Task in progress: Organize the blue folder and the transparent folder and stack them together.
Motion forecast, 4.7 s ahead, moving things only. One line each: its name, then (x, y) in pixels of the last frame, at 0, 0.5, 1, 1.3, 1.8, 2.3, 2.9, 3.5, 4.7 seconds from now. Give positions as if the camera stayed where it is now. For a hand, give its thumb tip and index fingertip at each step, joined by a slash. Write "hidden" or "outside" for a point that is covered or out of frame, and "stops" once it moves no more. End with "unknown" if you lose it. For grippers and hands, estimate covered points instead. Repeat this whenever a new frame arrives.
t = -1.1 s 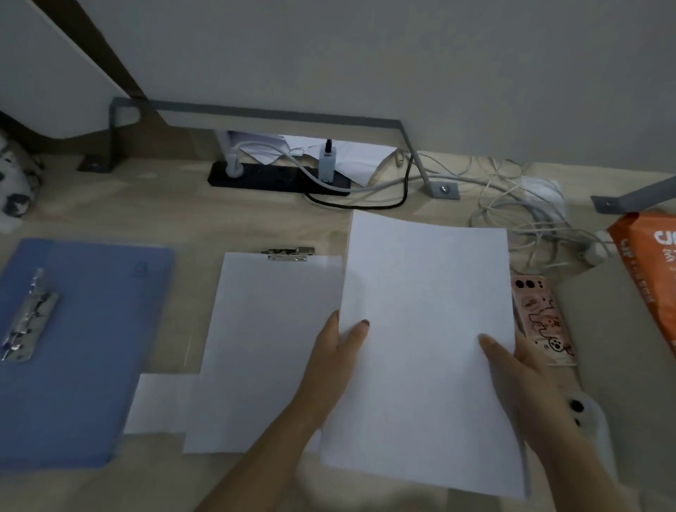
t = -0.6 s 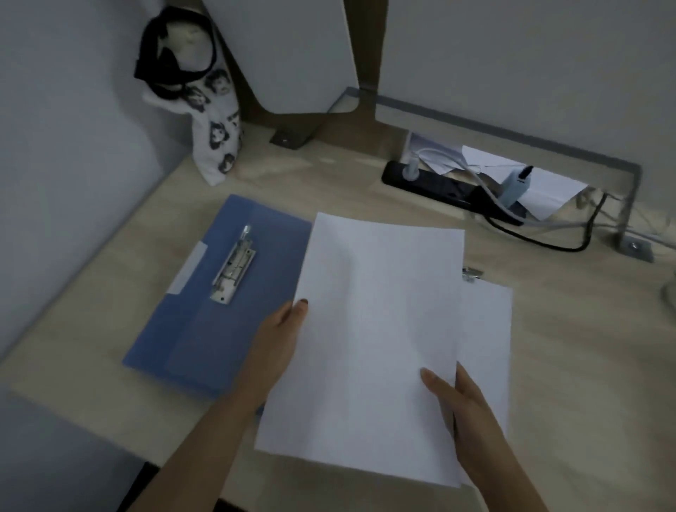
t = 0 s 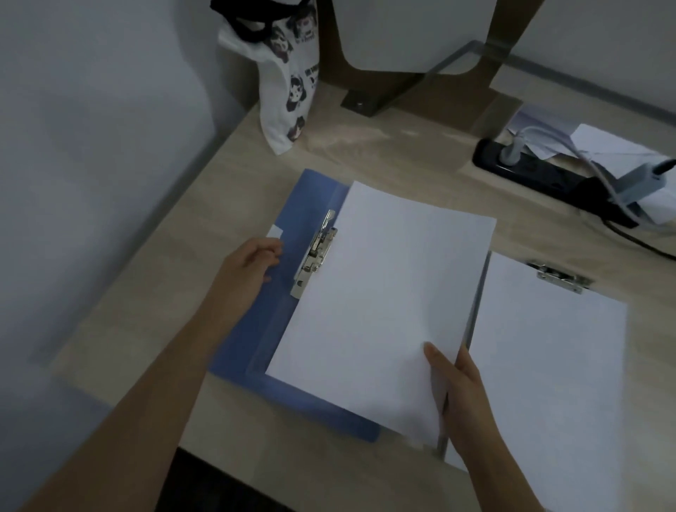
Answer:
white paper sheets: (382, 308) (379, 308) (378, 310) (379, 311) (380, 309) (379, 309) (378, 309) (394, 304) (573, 395)
transparent folder with metal clips: (518, 375) (518, 375) (518, 375) (518, 375) (518, 375) (518, 375) (518, 375) (497, 355) (542, 385)
left hand: (269, 251)/(286, 241) (314, 226)/(331, 224) (298, 252)/(301, 256) (304, 249)/(298, 273) (313, 243)/(312, 273) (309, 245)/(311, 279) (306, 284)/(302, 291) (334, 274)/(340, 286) (461, 342)/(448, 321)
right hand: (425, 343)/(425, 324) (422, 349)/(424, 329) (420, 351)/(423, 329) (421, 350)/(423, 328) (422, 348)/(420, 327) (422, 345)/(419, 328) (421, 343)/(421, 327) (414, 348)/(427, 315) (626, 409)/(636, 381)

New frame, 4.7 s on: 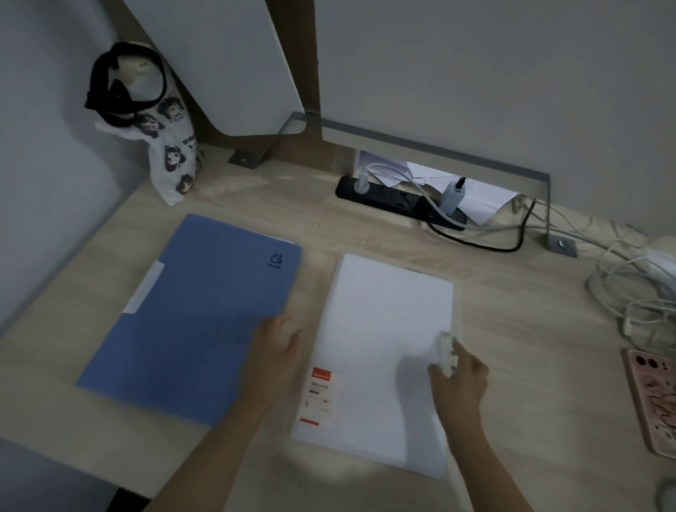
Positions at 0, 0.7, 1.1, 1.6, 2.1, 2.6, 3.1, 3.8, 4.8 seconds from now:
white paper sheets: (382, 359) (372, 346) (372, 346) hidden hidden hidden hidden hidden hidden
blue folder: (199, 315) (221, 322) (286, 317) (400, 364) (392, 354) (400, 354) (411, 332) (407, 340) (242, 253)
transparent folder with metal clips: (380, 361) (359, 349) (359, 349) (359, 349) (342, 293) (348, 279) (465, 240) (430, 273) hidden
left hand: (297, 331)/(293, 318) (159, 296)/(152, 310) (207, 296)/(206, 299) (348, 332)/(336, 337) (352, 333)/(314, 328) (365, 331)/(333, 323) (343, 337)/(309, 292) (326, 348)/(310, 301) (187, 214)/(190, 214)
right hand: (429, 366)/(446, 345) (259, 330)/(250, 331) (337, 314)/(339, 312) (455, 367)/(451, 377) (452, 371)/(450, 382) (447, 358)/(444, 364) (451, 362)/(492, 325) (428, 378)/(450, 348) (252, 243)/(265, 254)

